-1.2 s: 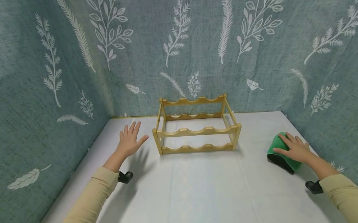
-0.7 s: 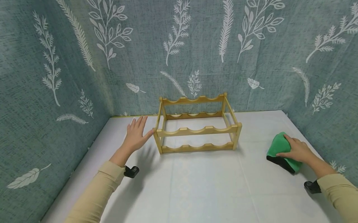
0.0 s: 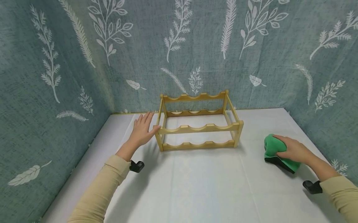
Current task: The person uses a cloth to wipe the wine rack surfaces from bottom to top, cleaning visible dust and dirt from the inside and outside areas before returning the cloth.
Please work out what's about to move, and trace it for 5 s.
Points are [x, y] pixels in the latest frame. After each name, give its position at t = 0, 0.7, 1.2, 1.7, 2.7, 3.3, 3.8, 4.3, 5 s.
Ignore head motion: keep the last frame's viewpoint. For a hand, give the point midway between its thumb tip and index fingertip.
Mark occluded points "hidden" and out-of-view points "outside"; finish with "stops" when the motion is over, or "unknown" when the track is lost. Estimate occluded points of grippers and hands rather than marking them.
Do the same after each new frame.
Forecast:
green and black cloth: [281, 154] [245, 154] [211, 158] [189, 159] [173, 162] [190, 158] [216, 158] [236, 158] [178, 155]
right hand: [268, 145] [232, 147] [199, 152] [178, 152] [162, 157] [180, 153] [208, 152] [227, 152] [169, 150]

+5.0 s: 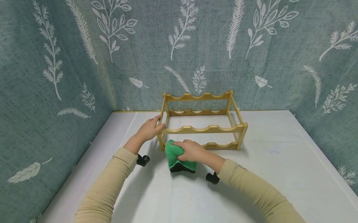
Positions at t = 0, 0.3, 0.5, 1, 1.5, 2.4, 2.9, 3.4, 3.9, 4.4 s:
green and black cloth: [180, 157] [175, 157] [188, 158] [224, 159] [255, 163] [182, 148] [184, 144] [226, 145] [251, 152] [247, 145]
right hand: [171, 150] [168, 151] [179, 152] [216, 152] [245, 155] [174, 142] [175, 138] [219, 138] [241, 143] [240, 138]

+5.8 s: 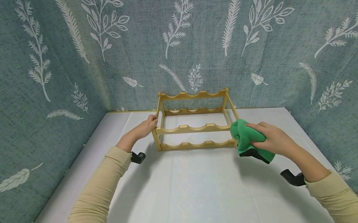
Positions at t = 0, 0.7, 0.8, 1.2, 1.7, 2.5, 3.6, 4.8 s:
green and black cloth: [252, 141] [252, 147] [253, 142] [230, 146] [175, 149] [163, 150] [227, 142] [258, 114]
wooden wine rack: [197, 120] [197, 120] [197, 120] [197, 120] [197, 120] [197, 120] [197, 120] [203, 127]
right hand: [243, 136] [242, 140] [244, 136] [219, 139] [166, 144] [155, 143] [222, 133] [250, 103]

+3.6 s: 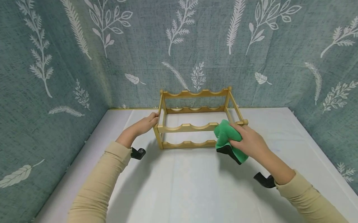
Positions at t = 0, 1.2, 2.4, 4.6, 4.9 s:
green and black cloth: [230, 142] [262, 114] [210, 117] [226, 134] [198, 127]
wooden wine rack: [200, 118] [205, 126] [214, 138] stops
left hand: [156, 115] [159, 121] [167, 120] stops
right hand: [225, 132] [255, 103] [201, 110] [217, 126] [189, 124]

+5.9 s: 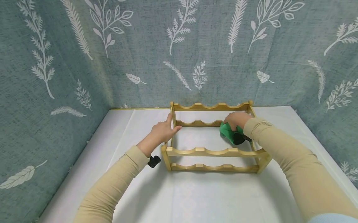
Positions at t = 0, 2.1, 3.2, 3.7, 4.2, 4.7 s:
green and black cloth: [234, 133] [232, 114] [220, 116] [240, 113] [257, 123] [276, 134]
left hand: [171, 119] [172, 121] [172, 122] [172, 122] [169, 124] [207, 148]
right hand: [224, 125] [224, 108] [215, 112] [235, 105] unknown

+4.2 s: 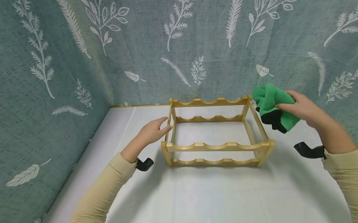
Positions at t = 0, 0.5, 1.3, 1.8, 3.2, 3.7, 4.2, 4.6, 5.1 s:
green and black cloth: [255, 117] [274, 128] [281, 124] [275, 119] [271, 133] [247, 168] [203, 179] [196, 173] [216, 169]
wooden wine rack: [215, 132] [215, 132] [206, 133] [209, 133] [215, 126] [215, 121] stops
left hand: [167, 121] [206, 143] [183, 135] [177, 125] [203, 159] [188, 144] [189, 138] [186, 136] [186, 136]

